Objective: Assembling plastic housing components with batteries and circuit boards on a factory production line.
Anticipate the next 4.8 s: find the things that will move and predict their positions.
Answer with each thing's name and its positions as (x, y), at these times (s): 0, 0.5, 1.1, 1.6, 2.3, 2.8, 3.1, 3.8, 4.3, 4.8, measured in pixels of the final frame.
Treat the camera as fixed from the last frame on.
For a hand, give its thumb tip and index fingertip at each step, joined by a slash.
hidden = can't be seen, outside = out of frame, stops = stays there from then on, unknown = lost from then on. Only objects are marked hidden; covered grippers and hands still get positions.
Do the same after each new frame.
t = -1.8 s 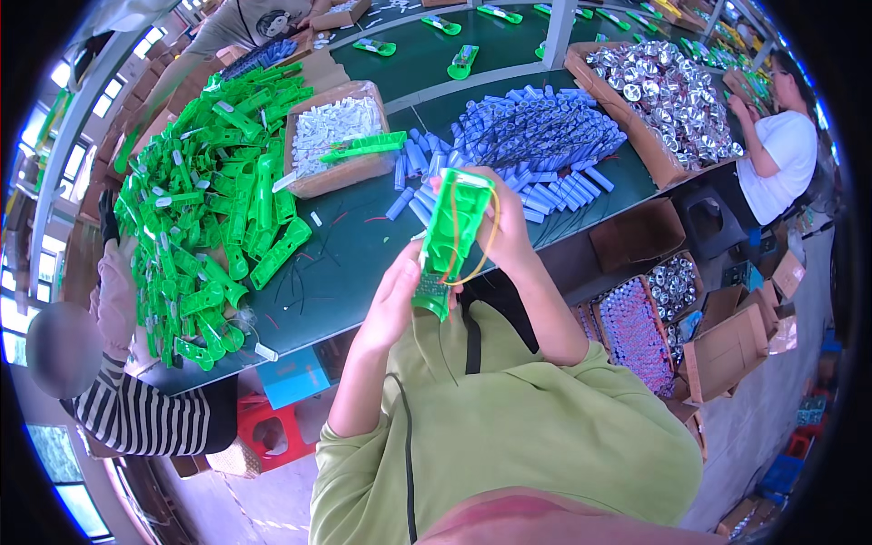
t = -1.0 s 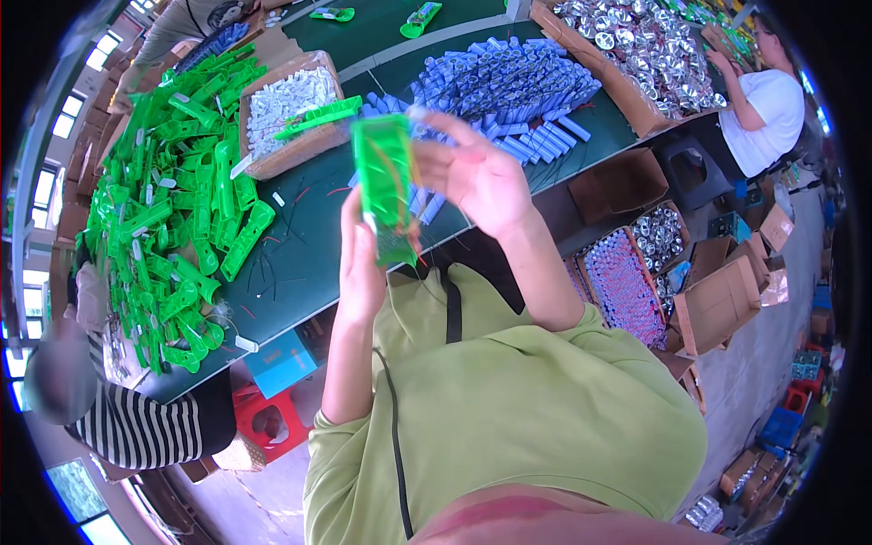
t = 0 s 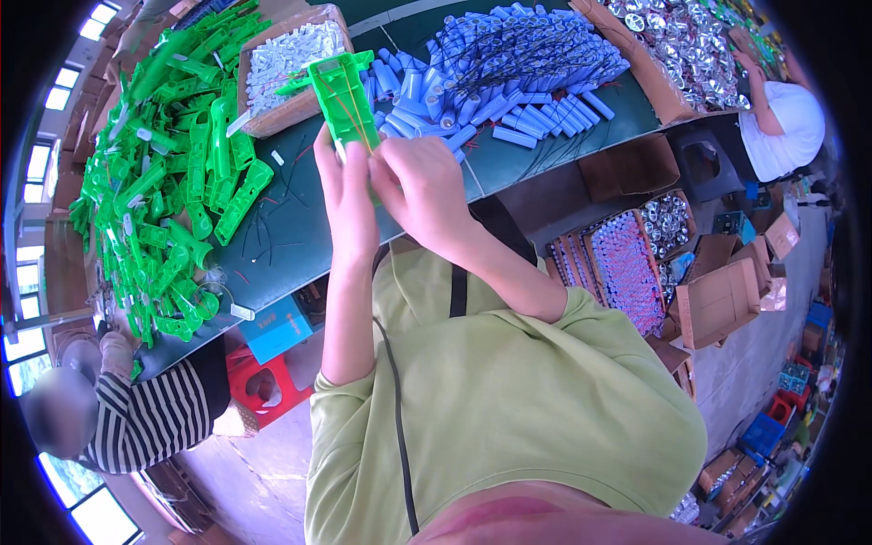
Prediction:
green plastic housing with circuit board: (349, 116) (346, 128) (330, 149) (345, 119) (346, 132) (350, 136) (346, 153) (366, 180) (338, 185) (336, 189)
blue cylindrical battery: hidden hidden (453, 20) (363, 104) (350, 119) (347, 115) (340, 128) (358, 163) (332, 169) (329, 172)
left hand: (350, 146)/(345, 120) (354, 145)/(346, 119) (337, 173)/(325, 144) (357, 145)/(336, 113) (364, 155)/(343, 124) (357, 153)/(338, 130) (270, 224)/(236, 204) (236, 173)/(200, 139) (247, 169)/(213, 132) (242, 165)/(214, 131)
right hand: (376, 167)/(388, 166) (411, 120)/(412, 120) (453, 29)/(458, 19) (361, 93)/(345, 72) (347, 102)/(343, 83) (344, 116)/(352, 74) (341, 132)/(339, 95) (363, 162)/(354, 135) (335, 168)/(323, 146) (334, 170)/(321, 148)

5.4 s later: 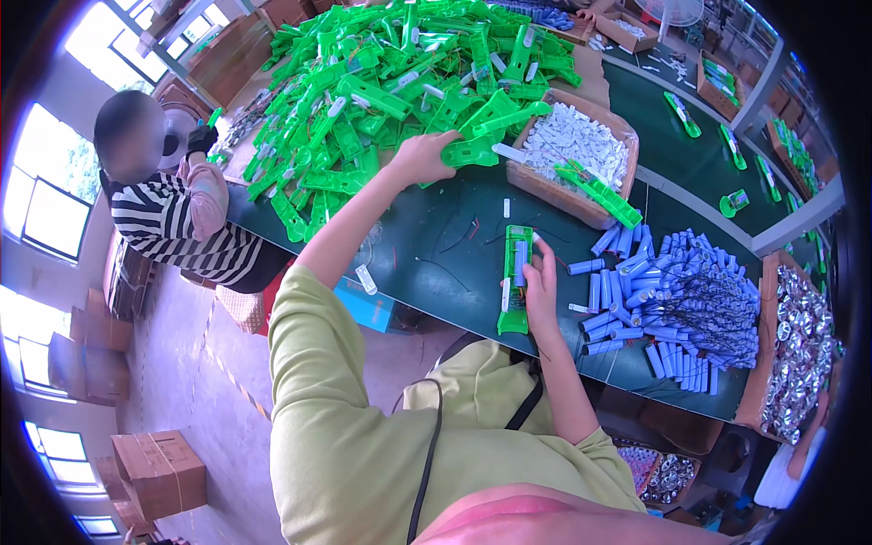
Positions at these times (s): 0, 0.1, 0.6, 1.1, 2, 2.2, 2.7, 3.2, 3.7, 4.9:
green plastic housing with circuit board: (515, 279) (516, 279) (519, 286) (518, 297) (509, 286) (507, 286) (514, 296) (514, 290) (506, 286) (512, 297)
blue cylindrical battery: (520, 263) (520, 263) (527, 273) (524, 290) (513, 277) (511, 277) (519, 291) (518, 285) (509, 279) (518, 291)
bunch of green plastic housings: (488, 132) (481, 125) (385, 98) hidden hidden hidden hidden hidden hidden hidden
bunch of green plastic housings: hidden hidden (451, 145) (451, 145) (451, 140) (426, 133) (285, 21) hidden hidden hidden
bunch of green plastic housings: hidden hidden (485, 148) (485, 148) (485, 148) (485, 148) (485, 148) (485, 148) (458, 175) (249, 44)
left hand: (449, 173)/(460, 137) (447, 172)/(452, 136) (375, 114)/(381, 88) (298, 36)/(287, 13) (453, 169)/(447, 130) (433, 129)/(428, 128) (277, 22)/outside (453, 148)/(435, 123) (469, 165)/(457, 128) (262, 25)/(257, 8)
right hand: (524, 266)/(533, 237) (524, 267)/(533, 238) (531, 277)/(539, 246) (528, 298)/(544, 266) (514, 283)/(531, 251) (512, 282)/(528, 252) (521, 297)/(536, 264) (519, 294)/(535, 258) (510, 285)/(526, 253) (520, 298)/(534, 263)

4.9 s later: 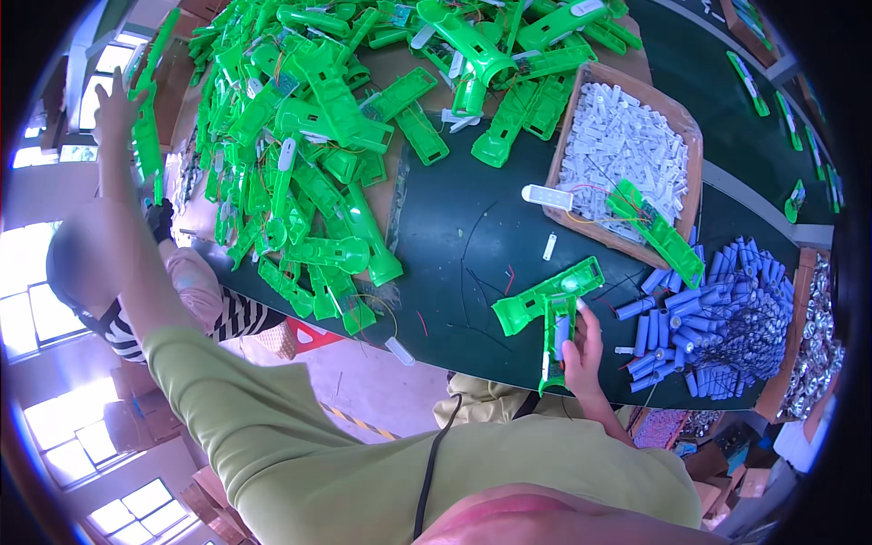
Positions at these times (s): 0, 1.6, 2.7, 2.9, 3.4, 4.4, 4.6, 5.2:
green plastic housing with circuit board: (556, 343) (581, 324) (599, 323) (603, 316) (604, 329) stops
blue cylindrical battery: (561, 335) (591, 301) (609, 295) (612, 294) (615, 311) (612, 309) (612, 317) (609, 317)
green plastic housing with wires: hidden (467, 291) (578, 311) stops
green plastic housing: (327, 253) (327, 253) (281, 288) (308, 333) hidden hidden hidden hidden
bunch of green plastic housings: hidden hidden (339, 281) (339, 281) (339, 281) (284, 270) (154, 150) hidden
left hand: (156, 74)/(140, 57) (470, 321)/(455, 289) (317, 294)/(294, 306) (335, 357)/(318, 344) (159, 140)/(117, 159) (294, 304)/(290, 265) (158, 169)/(141, 160) (413, 241)/(383, 209)
right hand: (564, 341)/(578, 301) (596, 310)/(597, 269) (613, 305)/(623, 270) (616, 304)/(626, 270) (617, 318)/(630, 283) (615, 318)/(626, 283) stops

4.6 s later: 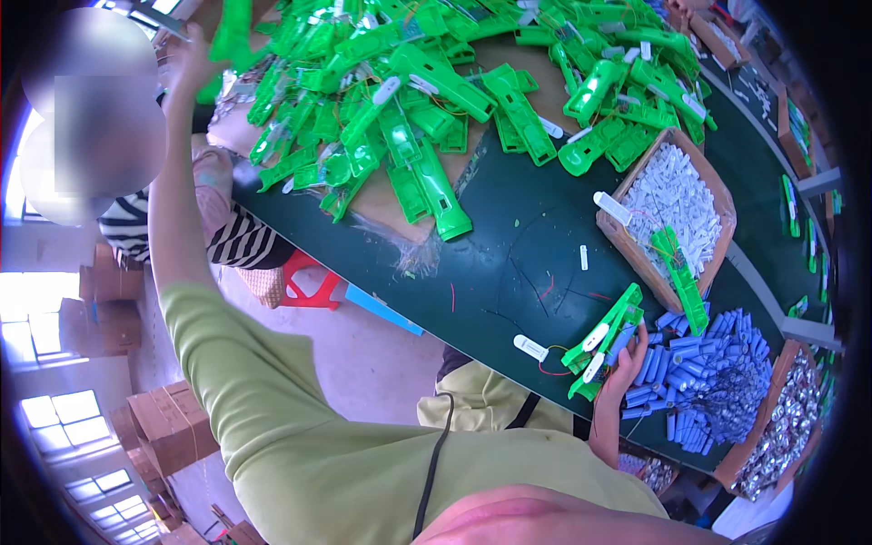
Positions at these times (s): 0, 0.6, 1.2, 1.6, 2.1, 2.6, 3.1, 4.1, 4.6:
blue cylindrical battery: (620, 343) (619, 342) (615, 335) (614, 345) (615, 338) (613, 337) (605, 342) (600, 350) (600, 348)
bunch of green plastic housings: (431, 191) (435, 187) (383, 198) hidden hidden hidden hidden hidden hidden
green plastic housing with wires: hidden hidden (416, 161) (416, 161) (411, 179) (477, 239) (532, 247) stops
green plastic housing with wires: hidden hidden hidden hidden (592, 143) (592, 143) (592, 143) (613, 129) (601, 143)
left hand: (227, 59)/(213, 43) (465, 217)/(448, 175) (317, 184)/(346, 183) (249, 22)/(225, 35) (409, 229)/(385, 186) (440, 272)/(436, 227) (506, 124)/(536, 109) (605, 156)/(590, 141) (561, 167)/(542, 144)
right hand: (622, 350)/(637, 321) (622, 348)/(638, 320) (618, 342)/(635, 313) (617, 349)/(634, 320) (620, 345)/(637, 315) (616, 345)/(630, 314) (607, 349)/(626, 317) (600, 356)/(618, 323) (600, 356)/(622, 322)

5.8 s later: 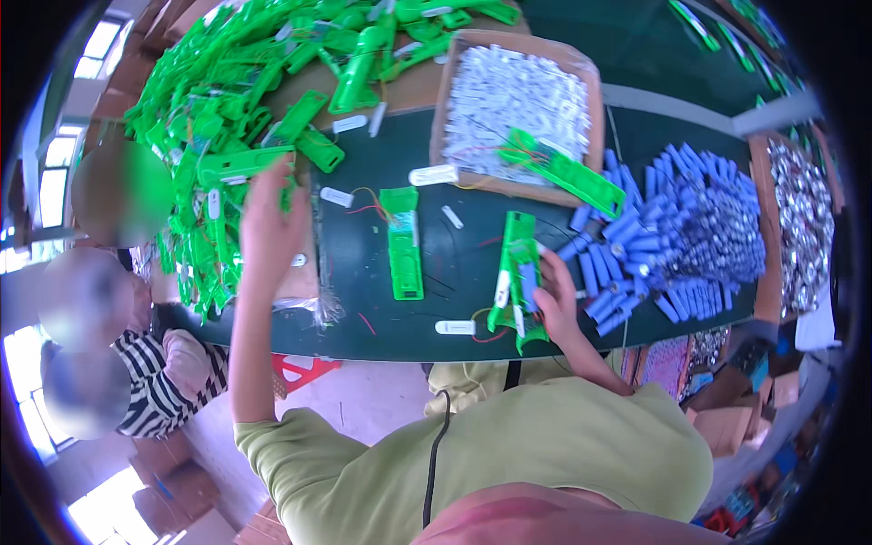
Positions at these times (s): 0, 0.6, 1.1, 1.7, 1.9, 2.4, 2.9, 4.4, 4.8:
green plastic housing with circuit board: (526, 293) (524, 293) (547, 332) (598, 371) (603, 362) (608, 402) (605, 403) (437, 239) (447, 236)
blue cylindrical battery: (529, 285) (516, 280) (525, 295) (570, 299) (577, 294) (580, 343) (579, 341) (411, 192) (427, 194)
left hand: (294, 189)/(284, 157) (399, 96)/(389, 81) (488, 315)/(491, 272) (553, 335)/(581, 324) (553, 324)/(581, 311) (571, 374)/(582, 338) (569, 365)/(583, 341) (405, 214)/(441, 174) (415, 220)/(455, 184)
right hand: (533, 293)/(539, 248) (525, 292)/(538, 245) (548, 326)/(576, 258) (597, 329)/(625, 261) (602, 327)/(628, 262) (611, 364)/(625, 343) (632, 358)/(648, 330) (563, 110)/(560, 100) (537, 104)/(543, 93)

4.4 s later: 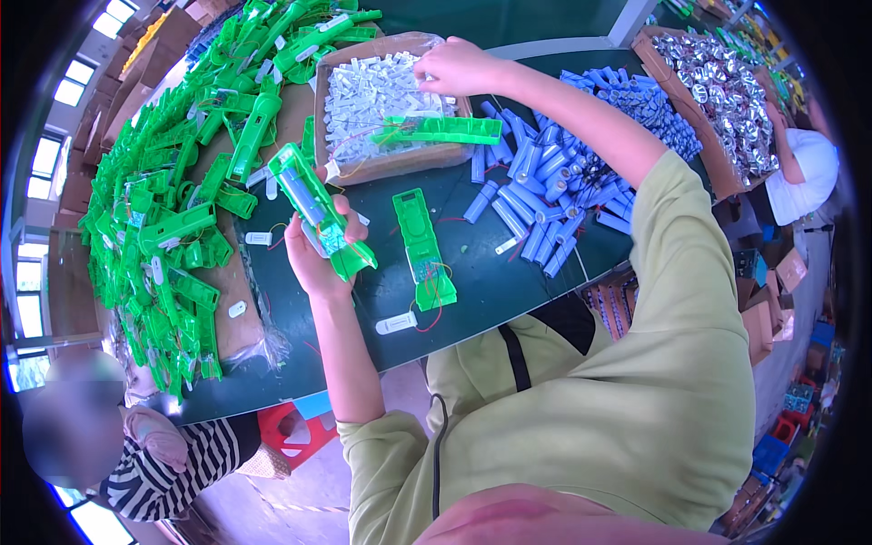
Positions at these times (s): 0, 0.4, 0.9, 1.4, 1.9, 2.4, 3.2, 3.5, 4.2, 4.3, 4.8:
green plastic housing with circuit board: (320, 211) (336, 212) (350, 208) (356, 209) (371, 193) (385, 207) (402, 216) (433, 112) (520, 25) stops
blue cylindrical battery: (305, 196) (323, 196) (339, 190) (348, 192) (378, 201) (386, 202) (396, 201) (428, 85) (522, 14) stops
small white plastic piece: hidden hidden hidden (386, 89) (376, 148) (366, 157) (379, 167) (406, 45) hidden hidden hidden
green plastic housing with wires: (253, 136) (253, 136) (253, 136) (253, 136) (253, 136) (253, 136) (253, 136) (253, 136) (236, 122) (252, 129) (272, 261)
left hand: (300, 212)/(323, 168) (312, 216)/(340, 175) (322, 211)/(354, 178) (331, 209)/(365, 181) (349, 221)/(371, 190) (364, 217)/(388, 190) (372, 216)/(402, 189) (335, 215)/(369, 195) (229, 143)/(226, 146) (227, 129)/(236, 130) (363, 323)/(308, 181)
right hand: (427, 86)/(424, 80) (408, 94)/(410, 83) (394, 89)/(404, 83) (394, 90)/(399, 91) (390, 138)/(379, 129) (382, 161)/(382, 137) (385, 189)/(365, 162) (417, 49)/(405, 26) outside (445, 5)/outside (389, 214)/(352, 219)

